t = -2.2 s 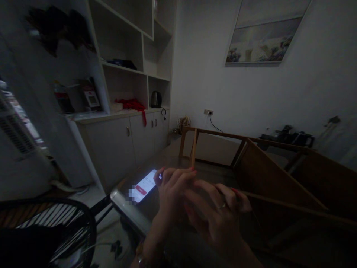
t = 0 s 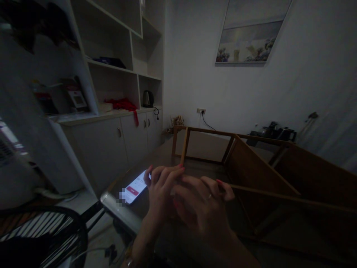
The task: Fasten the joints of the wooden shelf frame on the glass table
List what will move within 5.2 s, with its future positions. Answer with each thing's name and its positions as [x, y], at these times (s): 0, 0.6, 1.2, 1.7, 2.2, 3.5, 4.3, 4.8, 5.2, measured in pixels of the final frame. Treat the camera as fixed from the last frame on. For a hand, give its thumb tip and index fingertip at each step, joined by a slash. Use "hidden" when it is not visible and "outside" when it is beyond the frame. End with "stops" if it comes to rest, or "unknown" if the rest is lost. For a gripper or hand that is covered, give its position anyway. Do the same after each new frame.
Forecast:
right hand: [178, 198]/[174, 189] [178, 198]/[174, 189] [178, 198]/[174, 189] [179, 199]/[174, 190] [184, 202]/[169, 196] [178, 212]/[164, 201] [173, 200]/[171, 200] [174, 202]/[166, 189] [175, 204]/[166, 195]

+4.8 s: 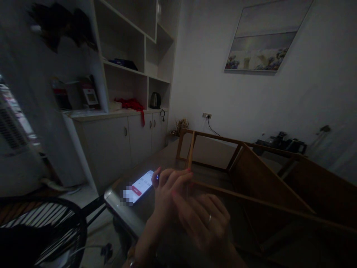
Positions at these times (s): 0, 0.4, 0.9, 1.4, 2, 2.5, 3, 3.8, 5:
right hand: [181, 206]/[174, 193] [182, 209]/[173, 199] [192, 218]/[178, 204] [190, 217]/[177, 201] [190, 215]/[178, 203] [190, 214]/[177, 205] [187, 213]/[176, 201] [188, 207]/[178, 198] [181, 214]/[182, 215]

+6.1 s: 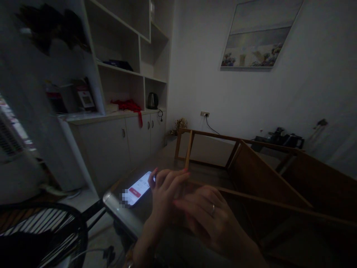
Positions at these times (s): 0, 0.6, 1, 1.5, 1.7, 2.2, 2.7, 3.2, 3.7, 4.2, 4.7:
right hand: [188, 213]/[177, 203] [190, 212]/[176, 202] [182, 216]/[174, 205] [178, 203]/[174, 206] [181, 203]/[175, 193] [181, 205]/[172, 188] [184, 212]/[174, 204] [181, 210]/[175, 206] [183, 207]/[179, 210] [179, 210]/[174, 200] [182, 206]/[177, 204]

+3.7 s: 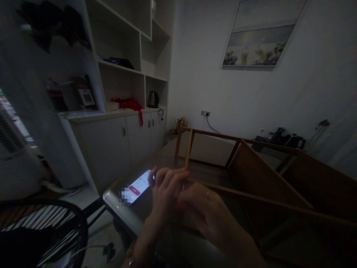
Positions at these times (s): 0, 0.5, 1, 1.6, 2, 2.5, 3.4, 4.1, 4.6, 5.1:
right hand: [182, 205]/[178, 208] [178, 208]/[173, 198] [182, 204]/[176, 202] [179, 204]/[177, 203] [180, 206]/[175, 199] [174, 206]/[172, 206] [177, 209]/[176, 206] [176, 199]/[174, 196] [182, 199]/[169, 175] [178, 203]/[168, 191]

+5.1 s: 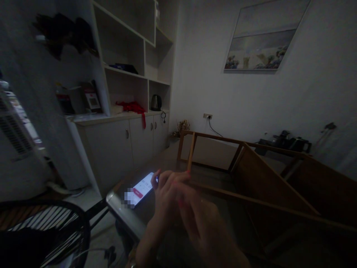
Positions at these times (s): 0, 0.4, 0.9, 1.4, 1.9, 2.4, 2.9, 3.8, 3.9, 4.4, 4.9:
left hand: [189, 185]/[189, 178] [188, 187]/[191, 180] [184, 185]/[191, 180] [185, 186]/[192, 180] [184, 185]/[192, 180] [187, 185]/[192, 180] [188, 192]/[191, 180] [182, 193]/[191, 180] [184, 193]/[191, 180] [184, 192]/[191, 180] [183, 189]/[191, 179]
right hand: [181, 206]/[172, 194] [186, 208]/[179, 205] [184, 207]/[179, 210] [183, 205]/[179, 211] [181, 203]/[180, 212] [183, 202]/[181, 212] [181, 202]/[182, 214] [188, 206]/[179, 197] [191, 208]/[178, 198] [187, 209]/[176, 206] [180, 210]/[181, 213]

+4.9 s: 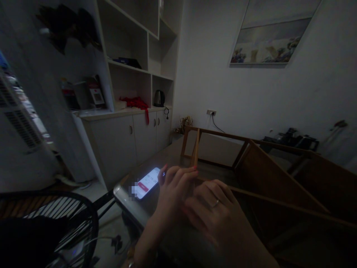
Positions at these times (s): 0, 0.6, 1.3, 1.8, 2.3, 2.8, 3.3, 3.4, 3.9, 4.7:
left hand: [190, 184]/[197, 175] [188, 184]/[197, 176] [192, 183]/[197, 176] [190, 182]/[197, 176] [191, 182]/[197, 176] [198, 188]/[197, 175] [198, 189]/[197, 176] [199, 189]/[197, 176] [194, 186]/[197, 176] [189, 187]/[196, 176]
right hand: [188, 204]/[189, 207] [200, 206]/[184, 196] [196, 209]/[184, 198] [184, 195]/[189, 205] [192, 198]/[182, 189] [192, 203]/[185, 203] [195, 203]/[188, 206] [194, 203]/[189, 207] [190, 203]/[186, 199] [192, 201]/[185, 197]

